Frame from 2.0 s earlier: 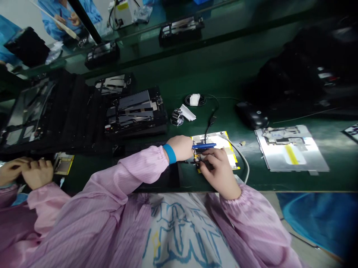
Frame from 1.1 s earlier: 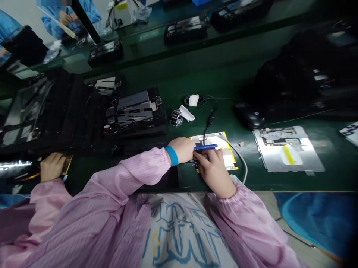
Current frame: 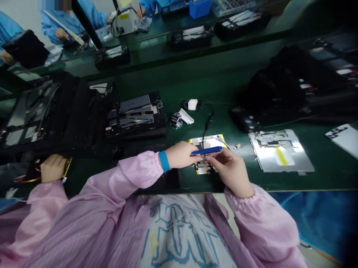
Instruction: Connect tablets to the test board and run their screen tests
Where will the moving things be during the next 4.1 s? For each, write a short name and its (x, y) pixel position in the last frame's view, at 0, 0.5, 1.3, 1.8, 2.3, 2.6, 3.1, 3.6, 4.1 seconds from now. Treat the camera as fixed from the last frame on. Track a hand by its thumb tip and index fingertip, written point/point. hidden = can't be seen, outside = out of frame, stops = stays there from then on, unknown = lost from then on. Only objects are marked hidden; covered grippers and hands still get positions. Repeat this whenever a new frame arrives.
blue pen: (206, 150) (200, 150) (203, 155) (202, 153) (120, 155) (116, 159) (104, 155) (102, 152) (105, 153)
black touchscreen tablet: (159, 179) (159, 179) (159, 179) (159, 179) (159, 179) (149, 172) stops
left hand: (200, 159)/(197, 161) (195, 156)/(189, 158) (192, 156)/(187, 158) (196, 157)/(190, 159) (123, 157)/(120, 156) (119, 164)/(114, 160) (115, 160)/(114, 163) (112, 157)/(119, 153) (111, 162)/(121, 155)
right hand: (206, 155)/(210, 157) (207, 158)/(204, 159) (202, 163)/(198, 160) (202, 161)/(197, 158) (206, 151)/(209, 142) (204, 153)/(202, 146) (202, 153)/(203, 146) (153, 192)/(144, 181) (142, 192)/(134, 185)

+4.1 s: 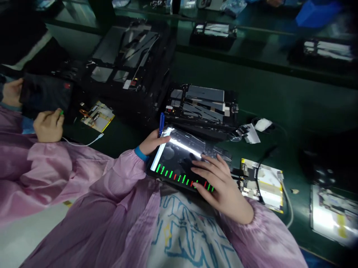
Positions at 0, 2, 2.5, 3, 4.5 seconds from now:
blue pen: (162, 124) (160, 125) (159, 123) hidden (156, 117)
black touchscreen tablet: (186, 162) (195, 164) (195, 163) hidden (190, 160)

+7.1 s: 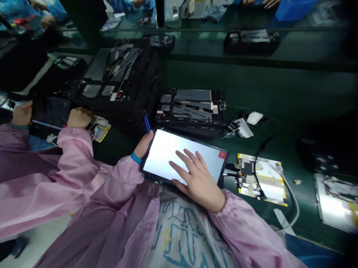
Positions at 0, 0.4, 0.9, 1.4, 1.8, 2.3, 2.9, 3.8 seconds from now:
white USB cable: (294, 197) (294, 197) (294, 197) (294, 197) (294, 197) (281, 173) (246, 177) (240, 178)
left hand: (154, 129)/(164, 134) (152, 128)/(163, 135) (152, 129)/(164, 133) (155, 126)/(164, 134) (153, 126)/(163, 133) (152, 130)/(164, 130) (152, 126)/(157, 129) (155, 130)/(158, 129)
right hand: (176, 177)/(170, 164) (210, 185)/(208, 166) (193, 188)/(189, 172) (193, 188)/(184, 177) (199, 185)/(194, 171) (283, 167)/(281, 167) (238, 173)/(228, 178) (234, 175)/(228, 182)

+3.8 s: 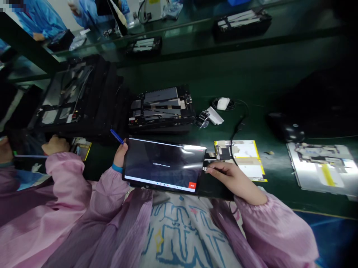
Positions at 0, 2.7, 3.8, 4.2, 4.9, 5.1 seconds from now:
white USB cable: (208, 170) (213, 171) (211, 176) (231, 171) (242, 164) (228, 163)
right hand: (206, 168)/(206, 175) (206, 167)/(215, 179) (208, 178)/(205, 174) (223, 172)/(225, 163) (230, 164)/(234, 163) (217, 165)/(217, 162)

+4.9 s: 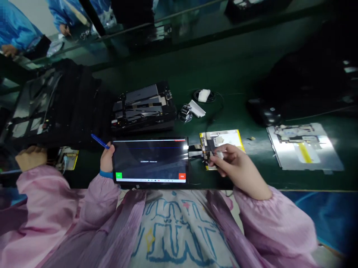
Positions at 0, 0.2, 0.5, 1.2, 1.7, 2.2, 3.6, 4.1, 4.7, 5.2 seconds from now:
black touchscreen tablet: (150, 161) (150, 160) (149, 160) (150, 160) (149, 162) (151, 162) (153, 164) (151, 166) stops
white USB cable: (219, 156) (202, 157) (197, 158) (202, 157) (197, 160) (198, 161) (223, 195) (239, 178) (239, 165) (239, 154)
right hand: (210, 157)/(216, 156) (197, 160)/(200, 156) (193, 161)/(194, 153) (196, 158)/(196, 156) (192, 162)/(191, 160) (190, 162)/(192, 164) (204, 164)/(205, 162) (229, 134)/(224, 133) (199, 129)/(213, 99) (127, 209)/(116, 184)

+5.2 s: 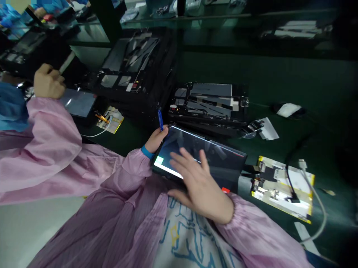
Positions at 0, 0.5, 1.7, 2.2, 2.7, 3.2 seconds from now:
black touchscreen tablet: (199, 160) (200, 161) (203, 161) (199, 161) (196, 165) (196, 167)
right hand: (170, 189)/(169, 161) (209, 189)/(207, 175) (266, 167)/(267, 152) (254, 162)/(253, 152) (253, 161)/(249, 155) (252, 162)/(247, 157)

